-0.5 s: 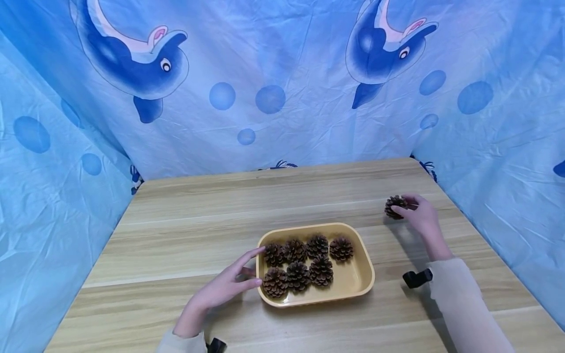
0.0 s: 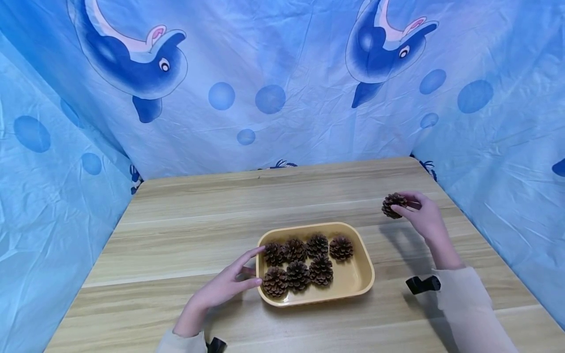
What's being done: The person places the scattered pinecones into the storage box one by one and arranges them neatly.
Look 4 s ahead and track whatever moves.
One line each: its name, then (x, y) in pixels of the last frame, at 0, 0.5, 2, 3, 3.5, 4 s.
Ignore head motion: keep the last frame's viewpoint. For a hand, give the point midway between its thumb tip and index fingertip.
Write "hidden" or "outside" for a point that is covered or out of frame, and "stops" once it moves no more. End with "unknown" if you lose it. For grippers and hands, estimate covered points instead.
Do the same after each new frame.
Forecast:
brown pinecone: (395, 205) (389, 213) (356, 251) (347, 264) (346, 273) (347, 274)
right hand: (394, 199) (389, 208) (356, 249) (343, 263) (340, 269) (341, 269)

